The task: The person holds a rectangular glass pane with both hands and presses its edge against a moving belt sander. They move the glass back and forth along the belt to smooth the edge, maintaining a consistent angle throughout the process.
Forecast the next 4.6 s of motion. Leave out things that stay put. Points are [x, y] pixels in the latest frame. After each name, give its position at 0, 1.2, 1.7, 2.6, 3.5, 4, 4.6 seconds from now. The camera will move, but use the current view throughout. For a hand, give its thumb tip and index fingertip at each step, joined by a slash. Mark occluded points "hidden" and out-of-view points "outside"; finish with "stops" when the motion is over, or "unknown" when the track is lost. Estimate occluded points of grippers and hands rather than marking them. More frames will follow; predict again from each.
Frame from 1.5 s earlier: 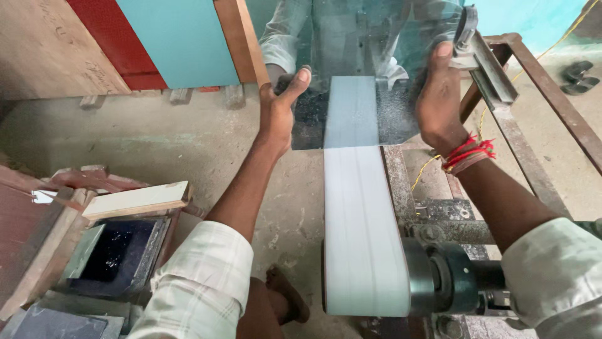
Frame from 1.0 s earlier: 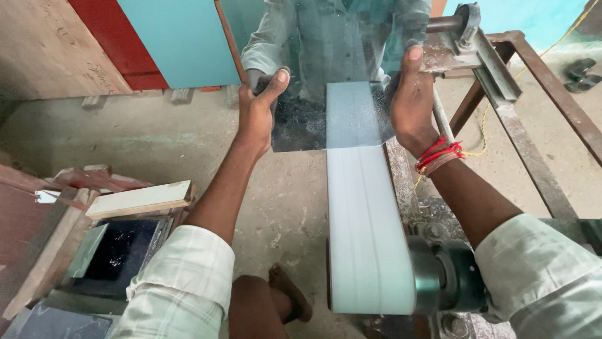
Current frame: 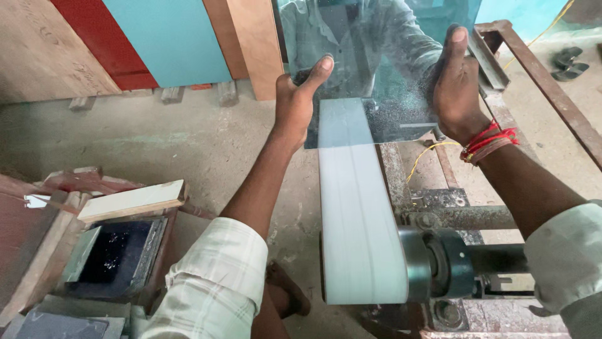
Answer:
tinted glass pane: [380, 55] [405, 55] [387, 52] [325, 56] [375, 59] [406, 55] [387, 56]
left hand: [329, 63]/[332, 72] [352, 59]/[351, 77] [336, 61]/[319, 93] [285, 69]/[263, 55] [326, 73]/[322, 98] [352, 70]/[351, 83] [334, 75]/[330, 99]
right hand: [464, 35]/[441, 69] [491, 35]/[464, 60] [471, 30]/[451, 73] [410, 35]/[388, 69] [462, 48]/[429, 54] [490, 42]/[457, 64] [475, 46]/[439, 60]

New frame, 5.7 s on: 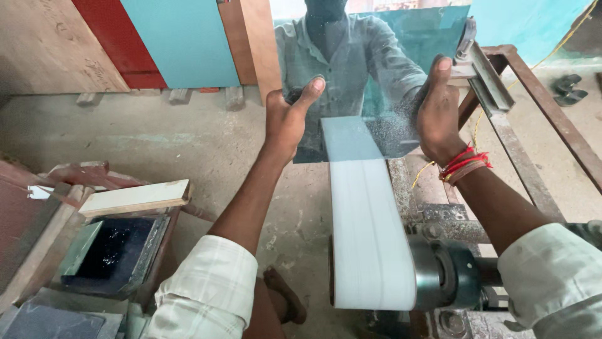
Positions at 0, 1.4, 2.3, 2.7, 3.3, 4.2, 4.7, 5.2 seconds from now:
tinted glass pane: [365, 70] [378, 68] [379, 71] [409, 71] [385, 68] [370, 71] [426, 71] [409, 67]
left hand: [322, 82]/[316, 102] [330, 86]/[320, 114] [331, 80]/[321, 108] [359, 79]/[348, 104] [332, 84]/[322, 113] [324, 78]/[309, 106] [373, 79]/[359, 107] [353, 85]/[351, 92]
right hand: [447, 61]/[425, 96] [465, 65]/[437, 97] [460, 60]/[436, 93] [493, 66]/[457, 79] [468, 60]/[443, 97] [449, 60]/[423, 73] [513, 63]/[474, 90] [499, 67]/[464, 85]

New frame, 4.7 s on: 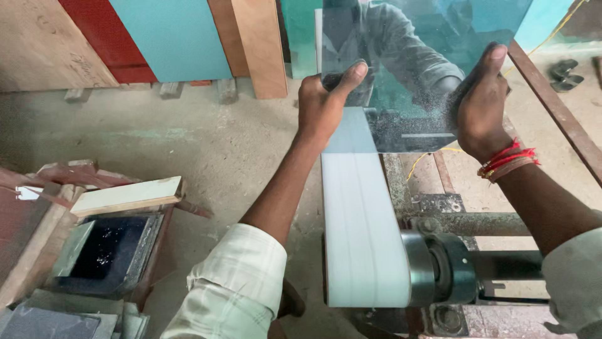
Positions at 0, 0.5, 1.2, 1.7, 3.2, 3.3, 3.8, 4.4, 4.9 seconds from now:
tinted glass pane: [418, 60] [400, 57] [339, 58] [333, 60] [372, 64] [358, 67] [329, 67] [382, 68] [417, 64]
left hand: [364, 69]/[350, 99] [342, 76]/[342, 83] [290, 79]/[287, 79] [286, 81]/[283, 78] [321, 82]/[322, 98] [307, 83]/[307, 90] [283, 83]/[283, 82] [336, 77]/[326, 104] [363, 77]/[360, 85]
right hand: [505, 51]/[467, 80] [491, 55]/[456, 75] [434, 57]/[416, 86] [423, 57]/[409, 89] [464, 66]/[427, 93] [448, 57]/[422, 92] [415, 53]/[399, 82] [470, 51]/[447, 90] [512, 52]/[467, 77]

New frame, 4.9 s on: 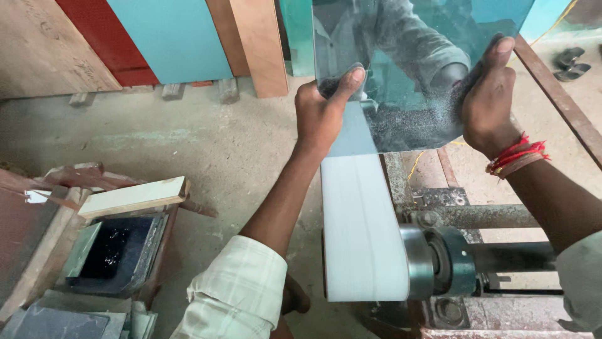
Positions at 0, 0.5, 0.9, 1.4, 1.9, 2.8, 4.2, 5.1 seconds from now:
tinted glass pane: [414, 58] [369, 61] [325, 66] [338, 68] [399, 66] [381, 60] [423, 60] [339, 73]
left hand: [359, 73]/[357, 82] [314, 86]/[315, 98] [277, 94]/[275, 90] [291, 84]/[289, 99] [345, 76]/[341, 96] [322, 90]/[322, 98] [352, 87]/[348, 105] [295, 90]/[296, 101]
right hand: [510, 43]/[466, 71] [463, 59]/[426, 76] [413, 59]/[400, 94] [424, 50]/[402, 87] [486, 51]/[455, 78] [474, 69]/[439, 75] [510, 67]/[470, 65] [428, 54]/[407, 90]

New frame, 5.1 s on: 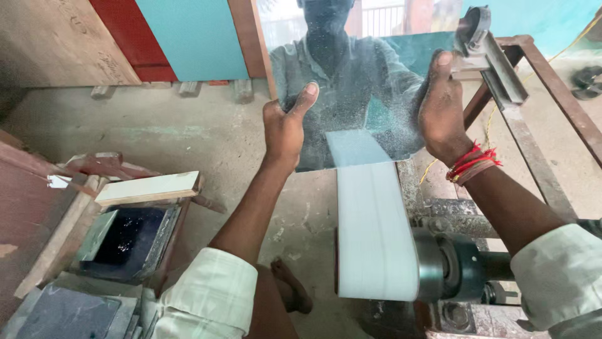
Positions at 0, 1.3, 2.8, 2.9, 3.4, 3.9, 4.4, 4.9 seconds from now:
tinted glass pane: [359, 73] [433, 70] [425, 76] [433, 75] [418, 75] [343, 82] [356, 77] [428, 70]
left hand: [315, 88]/[315, 99] [372, 82]/[368, 102] [372, 80]/[362, 104] [381, 77]/[373, 97] [361, 81]/[350, 110] [295, 104]/[293, 108] [307, 98]/[307, 107] [367, 81]/[362, 103]
right hand: [450, 58]/[426, 93] [531, 66]/[494, 88] [522, 71]/[478, 85] [530, 58]/[484, 90] [522, 77]/[478, 75] [437, 67]/[414, 96] [454, 62]/[430, 89] [530, 69]/[490, 79]

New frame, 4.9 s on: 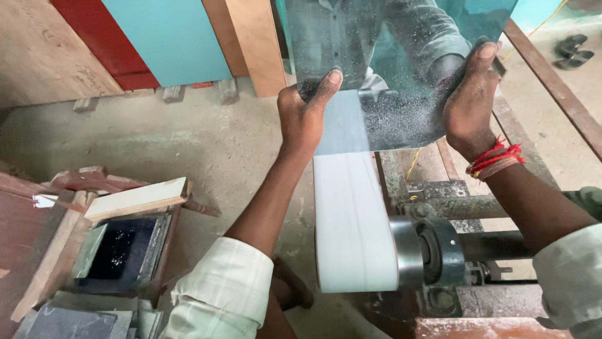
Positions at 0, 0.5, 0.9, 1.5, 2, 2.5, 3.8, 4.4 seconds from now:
tinted glass pane: [395, 60] [415, 48] [405, 66] [395, 79] [382, 54] [339, 50] [333, 53] [330, 54]
left hand: [335, 76]/[334, 98] [360, 39]/[349, 71] [345, 59]/[348, 61] [342, 69]/[339, 73] [332, 58]/[328, 72] [314, 71]/[288, 57] [311, 70]/[292, 65] [307, 71]/[286, 71]
right hand: [492, 54]/[458, 66] [518, 15]/[484, 67] [463, 52]/[474, 45] [451, 73]/[449, 83] [450, 44]/[436, 53] [369, 59]/[382, 54] [360, 63]/[363, 58] [358, 65]/[361, 60]

